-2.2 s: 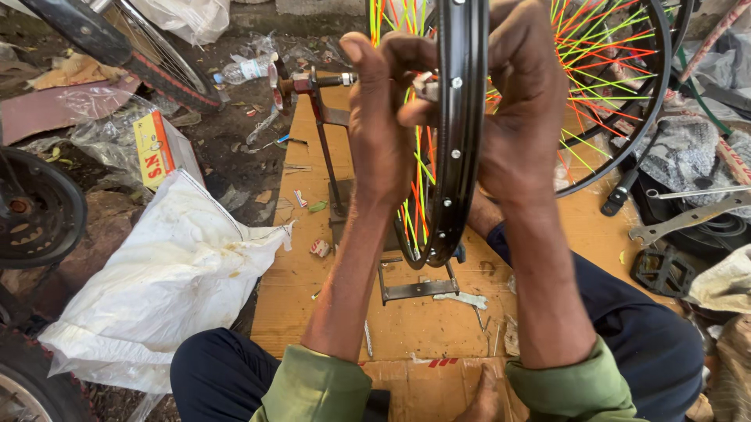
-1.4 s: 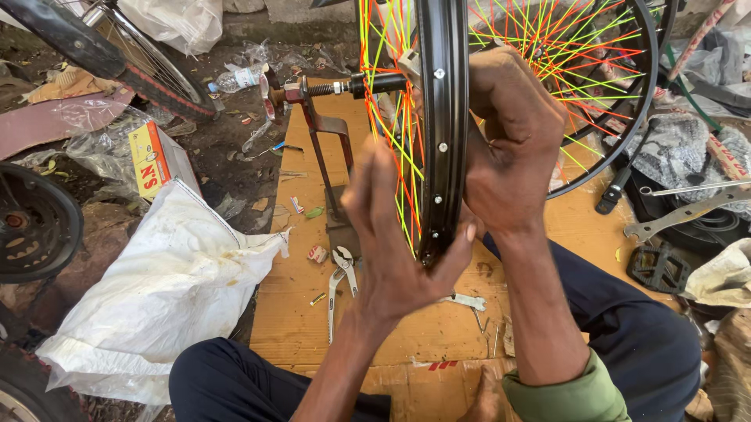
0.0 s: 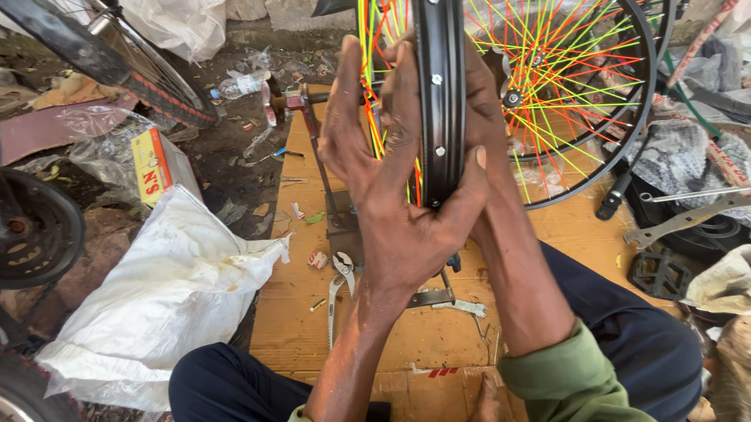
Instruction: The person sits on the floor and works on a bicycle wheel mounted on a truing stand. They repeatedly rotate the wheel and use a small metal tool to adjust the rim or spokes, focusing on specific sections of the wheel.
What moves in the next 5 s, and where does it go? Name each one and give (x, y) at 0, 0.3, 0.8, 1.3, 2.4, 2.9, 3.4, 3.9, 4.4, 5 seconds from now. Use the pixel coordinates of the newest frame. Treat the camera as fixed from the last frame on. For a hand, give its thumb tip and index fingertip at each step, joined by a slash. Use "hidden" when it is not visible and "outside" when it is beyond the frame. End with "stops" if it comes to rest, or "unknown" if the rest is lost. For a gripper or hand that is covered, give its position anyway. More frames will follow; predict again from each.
small round metal spoke wrench: hidden (411, 95) (411, 102) (411, 90) hidden (409, 96) (409, 104) (477, 96) hidden hidden
left hand: (472, 162)/(402, 63) (466, 161)/(396, 82) (383, 64)/(442, 70) (393, 114)/(393, 83) (484, 169)/(409, 65) (388, 121)/(415, 81) (356, 83)/(416, 85) (465, 222)/(415, 165) (473, 172)/(407, 103) (479, 179)/(417, 95)
right hand: (424, 72)/(404, 44) (406, 100)/(431, 57) (402, 124)/(434, 71) (425, 121)/(446, 109) (425, 88)/(409, 66) (405, 105)/(431, 84) (376, 121)/(446, 104) (451, 101)/(462, 76) (464, 106)/(473, 85) (446, 103)/(433, 92)

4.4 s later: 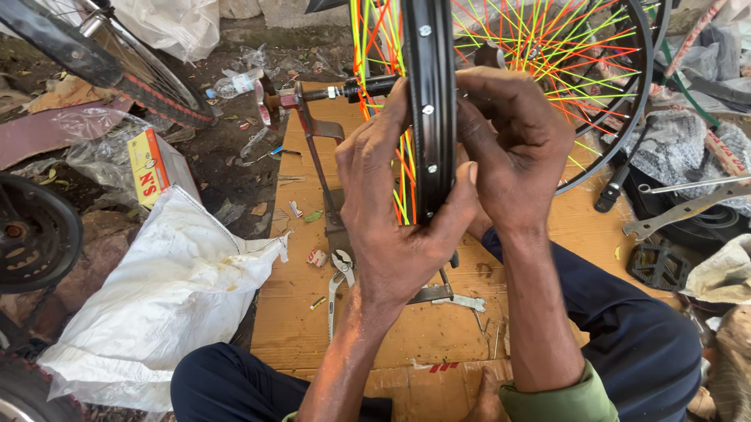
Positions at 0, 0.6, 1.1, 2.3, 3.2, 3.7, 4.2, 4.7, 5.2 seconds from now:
small round metal spoke wrench: hidden hidden hidden (399, 93) (403, 100) (405, 104) (438, 103) (470, 101) (445, 110)
left hand: (466, 174)/(397, 105) (471, 180)/(406, 97) (476, 174)/(402, 101) (457, 219)/(406, 165) (472, 164)/(397, 85) (459, 160)/(390, 91) (381, 82)/(413, 79) (462, 213)/(405, 153) (471, 168)/(395, 79)
right hand: (456, 107)/(465, 85) (438, 105)/(424, 93) (424, 124)/(427, 78) (437, 102)/(434, 82) (422, 99)/(402, 74) (413, 108)/(446, 87) (413, 127)/(428, 105) (447, 129)/(472, 94) (430, 104)/(417, 76)

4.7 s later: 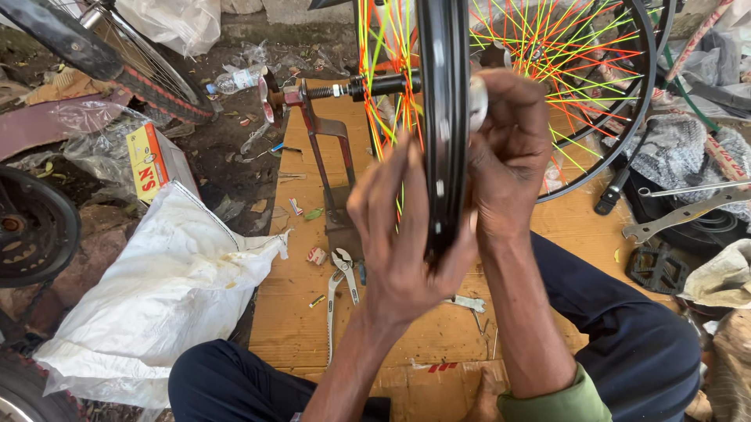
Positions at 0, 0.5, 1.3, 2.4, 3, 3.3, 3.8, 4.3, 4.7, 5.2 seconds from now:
small round metal spoke wrench: (476, 102) (452, 111) (407, 126) (466, 40) (425, 65) (403, 78) (445, 80) (483, 82) (453, 85) (410, 91)
left hand: (466, 214)/(411, 153) (478, 168)/(404, 79) (370, 92)/(429, 100) (463, 198)/(406, 137) (478, 161)/(408, 72) (440, 142)/(389, 72) (387, 54)/(409, 65) (471, 190)/(410, 117) (476, 161)/(397, 78) (387, 99)/(417, 88)
right hand: (453, 129)/(478, 94) (437, 104)/(424, 76) (379, 142)/(428, 102) (450, 72)/(463, 65) (424, 88)/(407, 52) (413, 102)/(434, 77) (415, 111)/(438, 91) (462, 118)/(485, 75) (439, 103)/(421, 76) (414, 119)/(432, 68)

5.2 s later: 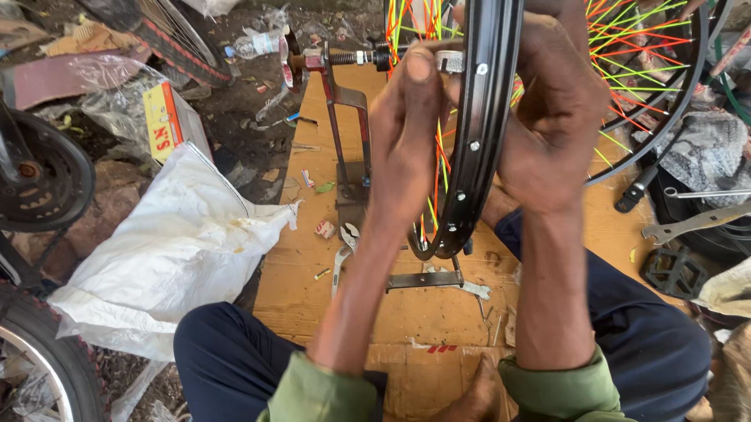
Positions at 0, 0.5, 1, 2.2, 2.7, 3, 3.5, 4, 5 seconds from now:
small round metal spoke wrench: (451, 61) (451, 66) (444, 95) (526, 88) hidden hidden hidden hidden hidden
left hand: (423, 70)/(454, 62) (430, 38)/(455, 89) (380, 51)/(440, 48) (499, 90)/(460, 12) (384, 194)/(400, 216) (372, 182)/(392, 182) (349, 192)/(380, 192) (357, 198)/(385, 196) unknown
right hand: (452, 92)/(478, 36) (464, 91)/(467, 30) (439, 110)/(481, 88) (521, 102)/(526, 91) unknown

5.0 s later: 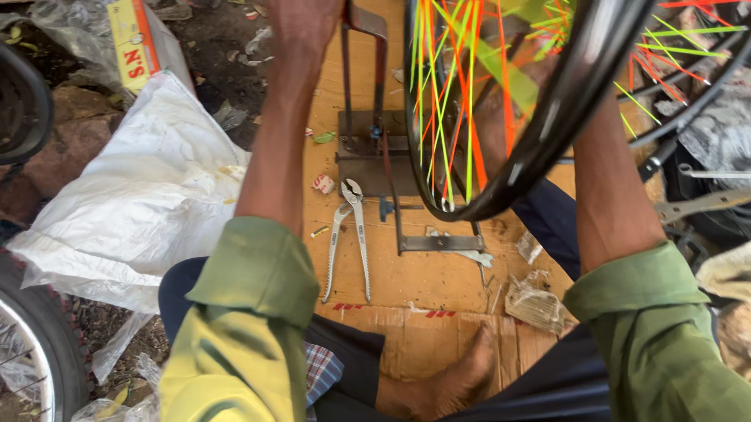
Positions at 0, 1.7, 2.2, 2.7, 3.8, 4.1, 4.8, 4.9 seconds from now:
black bicycle wheel with neon spokes: hidden (497, 79) (480, 62) (499, 61) (514, 74) (512, 68) (510, 56) (513, 51)

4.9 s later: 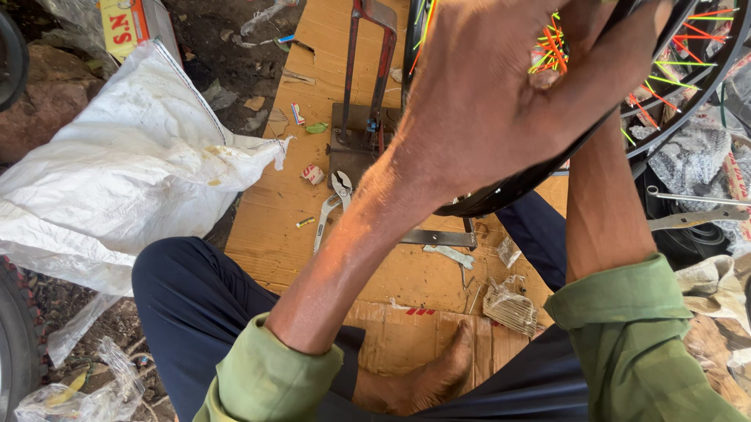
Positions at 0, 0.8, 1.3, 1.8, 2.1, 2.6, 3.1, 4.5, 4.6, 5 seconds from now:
black bicycle wheel with neon spokes: (546, 64) (647, 42) (551, 72) (569, 74) (640, 77) (565, 51) (559, 51) (592, 41) (585, 42) (581, 37)
small round metal spoke wrench: hidden (555, 129) (556, 136) (557, 144) (613, 84) hidden hidden outside outside hidden
left hand: (626, 68)/(584, 36) (689, 26)/(664, 9) (656, 49)/(624, 34) (664, 54)/(629, 46) (673, 31)/(633, 9) (549, 169)/(560, 96) (578, 147)/(596, 53) (557, 169)/(571, 77) (558, 163)/(570, 72) (562, 160)/(574, 73)
right hand: (596, 29)/(602, 51) (538, 141)/(558, 117) (508, 168)/(529, 122) (520, 167)/(563, 122) (568, 117)/(632, 52) outside outside (580, 2)/outside outside outside

